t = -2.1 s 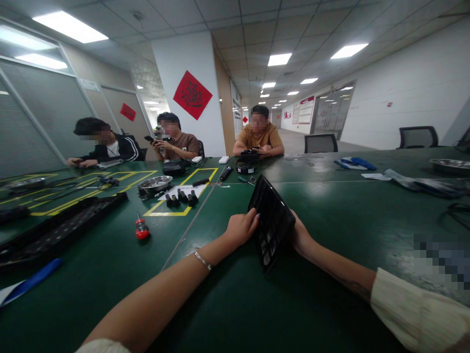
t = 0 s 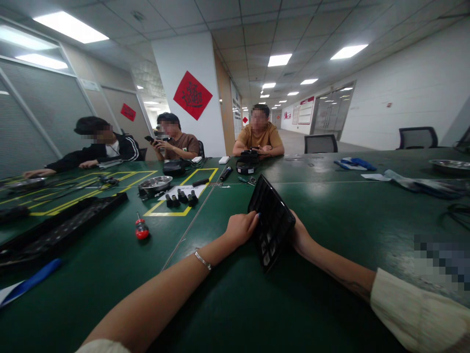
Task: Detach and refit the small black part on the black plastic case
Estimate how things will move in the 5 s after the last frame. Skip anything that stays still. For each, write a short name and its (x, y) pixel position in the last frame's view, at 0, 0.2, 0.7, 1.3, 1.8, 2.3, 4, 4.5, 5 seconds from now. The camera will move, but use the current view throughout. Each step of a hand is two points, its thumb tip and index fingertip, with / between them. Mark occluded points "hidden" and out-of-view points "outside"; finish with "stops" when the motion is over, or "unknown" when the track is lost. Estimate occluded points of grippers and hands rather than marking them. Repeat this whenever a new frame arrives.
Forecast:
black plastic case: (272, 223) (272, 223) (272, 223) (271, 223) (271, 223) (269, 222) (265, 235) (263, 244) (265, 245)
right hand: (283, 216)/(280, 208) (283, 215)/(280, 208) (282, 215)/(279, 208) (282, 215)/(279, 208) (282, 215)/(280, 209) (282, 216)/(280, 208) (279, 219)/(286, 202) (274, 224)/(280, 202) (274, 224)/(279, 202)

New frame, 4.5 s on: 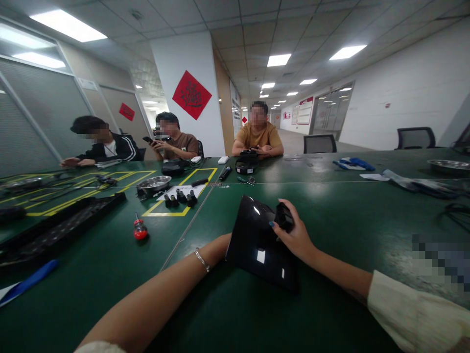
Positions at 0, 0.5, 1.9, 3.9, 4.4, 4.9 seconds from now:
black plastic case: (262, 244) (264, 245) (246, 234) hidden (384, 210) (385, 209)
small black part with metal bracket: (284, 217) (285, 218) (258, 214) hidden (407, 191) (411, 184)
right hand: (274, 224)/(280, 202) (274, 225)/(279, 202) (245, 274)/(238, 249) unknown

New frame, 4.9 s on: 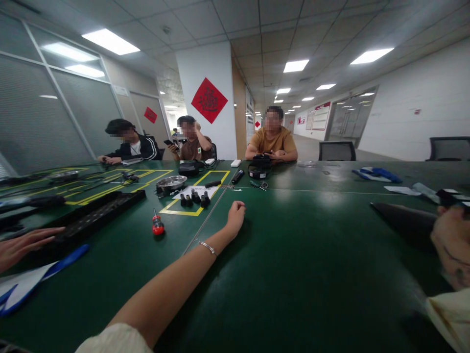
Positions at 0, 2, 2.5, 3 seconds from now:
black plastic case: (419, 227) hidden (416, 222) (358, 201)
small black part with metal bracket: (452, 201) (249, 257) stops
left hand: (243, 209)/(244, 206) (240, 210)/(235, 203) (241, 211)/(236, 203) (240, 207)/(239, 203)

